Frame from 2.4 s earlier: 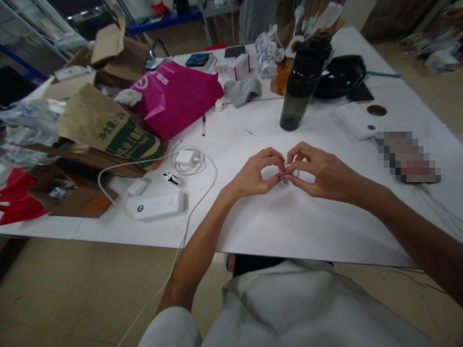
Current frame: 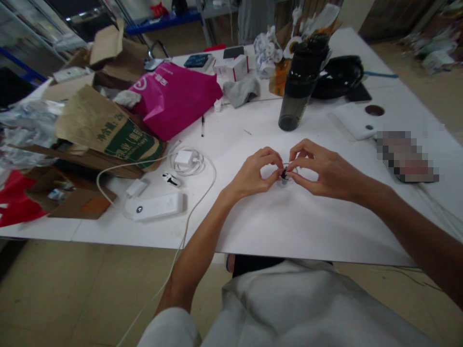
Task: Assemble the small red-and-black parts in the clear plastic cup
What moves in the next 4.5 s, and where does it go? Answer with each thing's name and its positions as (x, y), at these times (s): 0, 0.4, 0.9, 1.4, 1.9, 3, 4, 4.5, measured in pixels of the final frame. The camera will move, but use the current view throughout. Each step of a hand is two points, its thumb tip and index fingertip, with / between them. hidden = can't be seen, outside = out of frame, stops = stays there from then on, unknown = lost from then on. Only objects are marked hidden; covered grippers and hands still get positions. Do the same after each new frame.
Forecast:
left hand: (280, 172)/(284, 173) (281, 171)/(283, 172) (284, 172)/(287, 172) (287, 171)/(288, 168) (254, 136)/(248, 143) (250, 151)/(240, 142) (241, 144)/(237, 144) (238, 143)/(237, 142)
right hand: (292, 174)/(287, 174) (297, 173)/(294, 171) (312, 161)/(312, 161) (317, 157)/(317, 158) (321, 152)/(321, 154) (321, 156)/(328, 151) (328, 148)/(333, 146) (333, 144)/(338, 145)

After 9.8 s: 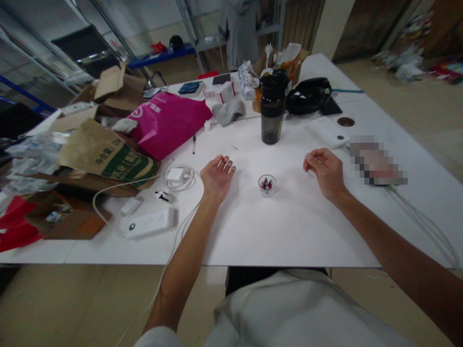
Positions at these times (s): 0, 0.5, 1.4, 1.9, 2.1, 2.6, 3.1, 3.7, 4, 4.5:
small red plastic part: hidden hidden (269, 188) (269, 188) (269, 188) (270, 187) (270, 185) (292, 163) (278, 169) (258, 199)
tiny metal piece: hidden hidden hidden hidden hidden hidden hidden (300, 154) (288, 163) (267, 192)
left hand: (220, 159)/(220, 158) (219, 157)/(219, 158) (220, 157)/(219, 159) (222, 157)/(222, 159) (221, 157)/(222, 159) (221, 157)/(221, 159) (220, 157)/(220, 159) (221, 154)/(222, 158) (245, 166)/(244, 157) (256, 205)/(258, 197)
right hand: (303, 157)/(310, 158) (305, 155)/(311, 156) (268, 186)/(267, 177) (270, 184)/(270, 181) (271, 184)/(270, 182) (272, 183)/(271, 183) (272, 180)/(272, 179) (301, 151)/(301, 154) (295, 161)/(293, 163) (269, 197)/(268, 195)

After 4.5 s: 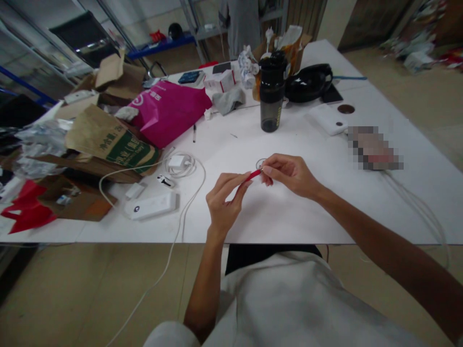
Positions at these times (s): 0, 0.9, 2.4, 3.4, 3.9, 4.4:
small red plastic part: (253, 175) (245, 199) (258, 210) (228, 174) (232, 171) (232, 174)
tiny metal piece: (262, 170) (255, 192) (255, 198) (306, 151) (301, 159) (296, 164)
left hand: (251, 183)/(253, 174) (242, 201)/(244, 198) (260, 213)/(261, 213) (238, 186)/(228, 165) (236, 181)/(233, 166) (237, 184)/(234, 169)
right hand: (263, 172)/(264, 174) (256, 198)/(255, 198) (258, 205)/(253, 198) (307, 153)/(308, 151) (301, 161)/(301, 160) (297, 166)/(296, 165)

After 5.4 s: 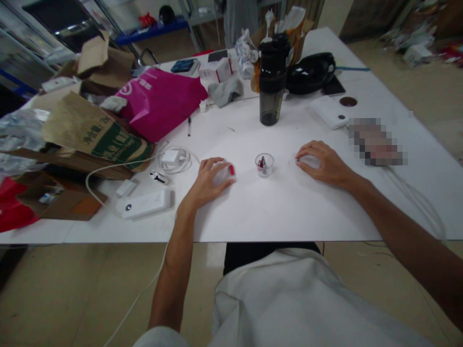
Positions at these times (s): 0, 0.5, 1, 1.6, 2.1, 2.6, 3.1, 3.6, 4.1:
small black plastic part: hidden hidden hidden (263, 166) (263, 164) (283, 151) (273, 213) (274, 213) (275, 216)
tiny metal piece: hidden hidden hidden hidden hidden (294, 144) (281, 208) (281, 212) (282, 215)
left hand: (234, 182)/(232, 166) (239, 183)/(239, 167) (234, 183)/(234, 168) (234, 182)/(233, 168) (233, 182)/(232, 168) (241, 186)/(237, 169) (274, 219)/(280, 209) (267, 220)/(279, 210) (270, 222)/(279, 215)
right hand: (297, 164)/(296, 162) (292, 161)/(291, 154) (266, 164)/(262, 164) (265, 165)/(265, 167) (265, 162)/(267, 162) (293, 143)/(298, 143) (283, 208)/(282, 208) (279, 217)/(276, 213) (281, 219)/(280, 218)

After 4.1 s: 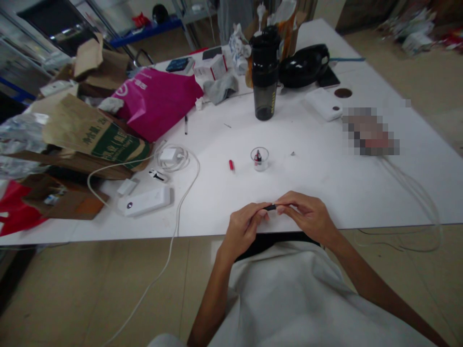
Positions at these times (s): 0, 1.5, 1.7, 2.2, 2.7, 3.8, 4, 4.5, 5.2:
clear plastic cup: (260, 159) (260, 159) (260, 159) (260, 159) (260, 159) (260, 159) (260, 159) (260, 159) (253, 150)
small black plastic part: (270, 207) (271, 204) (273, 204) (279, 222) (229, 175) (235, 162) stops
tiny metal piece: (277, 205) (277, 201) (279, 201) (292, 201) (303, 141) (294, 149) stops
left hand: (265, 213)/(274, 206) (270, 209)/(272, 199) (271, 209)/(275, 203) (280, 215)/(284, 207) (231, 182)/(229, 165) (240, 171)/(239, 156) stops
right hand: (276, 209)/(275, 209) (278, 204)/(275, 201) (281, 203)/(276, 201) (294, 203)/(295, 199) (304, 143)/(304, 141) (296, 153)/(295, 150) (295, 154)/(294, 150) (289, 158)/(288, 143) (250, 160)/(244, 140)

